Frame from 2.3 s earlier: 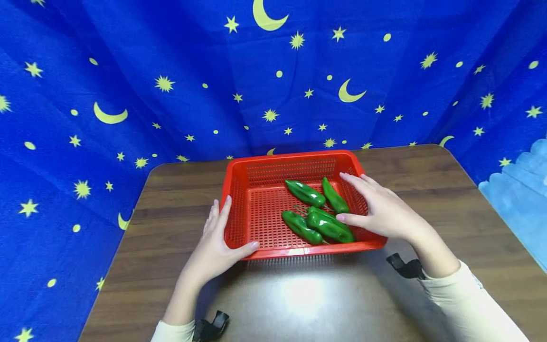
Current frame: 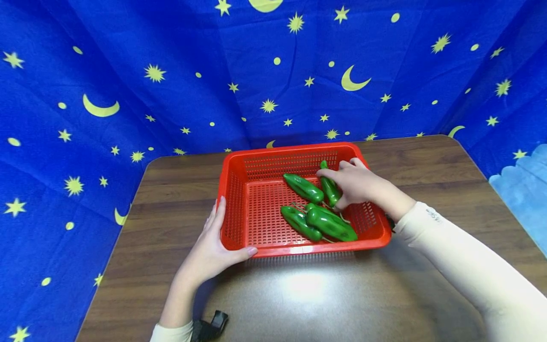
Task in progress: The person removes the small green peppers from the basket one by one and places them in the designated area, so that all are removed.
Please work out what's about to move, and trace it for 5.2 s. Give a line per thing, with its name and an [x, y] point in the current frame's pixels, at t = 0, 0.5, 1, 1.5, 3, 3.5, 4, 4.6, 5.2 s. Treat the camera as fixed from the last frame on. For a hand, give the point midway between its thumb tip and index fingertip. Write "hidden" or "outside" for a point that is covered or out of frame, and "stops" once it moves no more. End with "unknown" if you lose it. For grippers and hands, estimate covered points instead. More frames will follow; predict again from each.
green pepper: [329, 187] [335, 176] [377, 171] [406, 177] [387, 192] [382, 184] stops
right hand: [325, 193] [330, 180] [373, 172] [402, 179] [394, 192] [371, 167] [330, 165] [305, 183] [298, 193]

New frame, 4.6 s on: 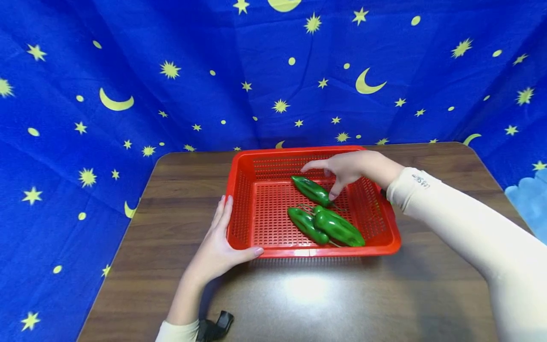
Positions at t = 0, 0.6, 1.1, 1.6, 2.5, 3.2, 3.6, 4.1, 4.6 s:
green pepper: [313, 191] [310, 190] [307, 191] [307, 177] [361, 164] [405, 167] [430, 171] [432, 188] [422, 205]
right hand: [314, 185] [306, 195] [305, 195] [303, 180] [356, 163] [402, 165] [423, 168] [421, 183] [413, 201]

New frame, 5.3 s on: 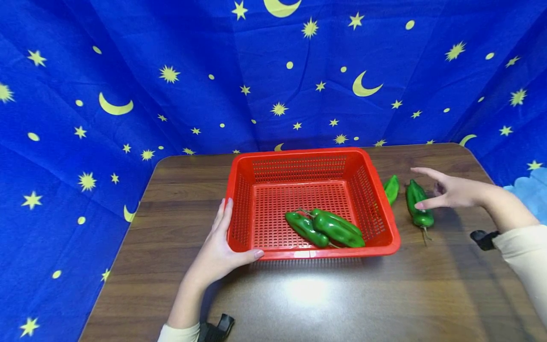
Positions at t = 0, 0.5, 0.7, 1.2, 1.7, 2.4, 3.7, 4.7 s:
green pepper: [338, 229] [338, 229] [338, 229] [338, 229] [338, 229] [337, 232] [334, 202] [349, 182]
right hand: [413, 188] [384, 166] [368, 169] [347, 186] [334, 220] [330, 233] [326, 200] [342, 178]

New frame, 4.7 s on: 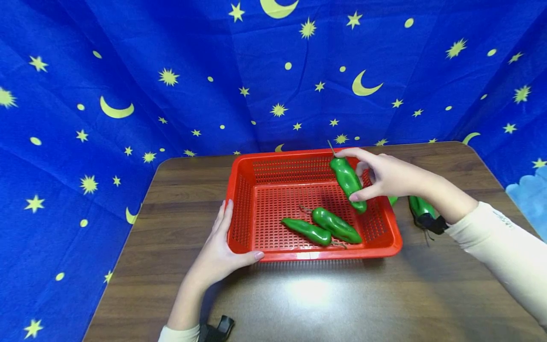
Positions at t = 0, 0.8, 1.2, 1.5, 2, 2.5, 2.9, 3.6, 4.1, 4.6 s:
green pepper: [348, 182] [394, 178] [417, 183] [417, 194] [408, 215] [406, 224] [406, 225] [404, 238] stops
right hand: [341, 178] [391, 171] [413, 175] [410, 186] [399, 207] [398, 216] [397, 213] [384, 174] [347, 182] [329, 213]

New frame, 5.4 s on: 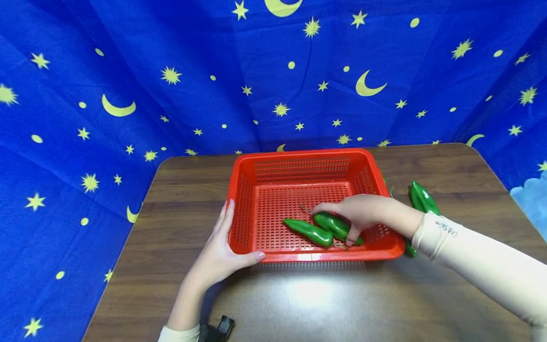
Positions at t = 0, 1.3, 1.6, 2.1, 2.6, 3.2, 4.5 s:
green pepper: [337, 227] [337, 227] [337, 210] [344, 187] [380, 181] [446, 199] [463, 225]
right hand: [329, 230] [329, 229] [327, 210] [333, 186] [369, 177] [432, 192] [444, 214]

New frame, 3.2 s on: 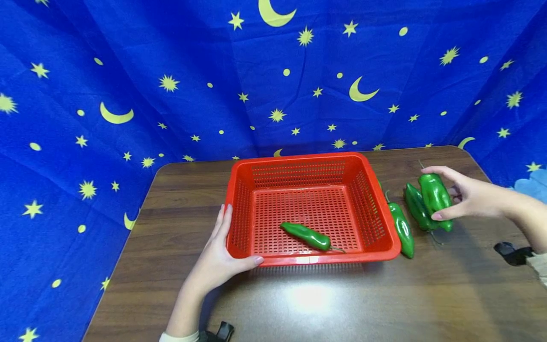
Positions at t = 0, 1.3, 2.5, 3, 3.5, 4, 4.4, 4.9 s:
green pepper: [437, 199] [454, 224] [442, 212] stops
right hand: [425, 194] [438, 214] [371, 165] [325, 187] [306, 213] [299, 227] [296, 240] [297, 245]

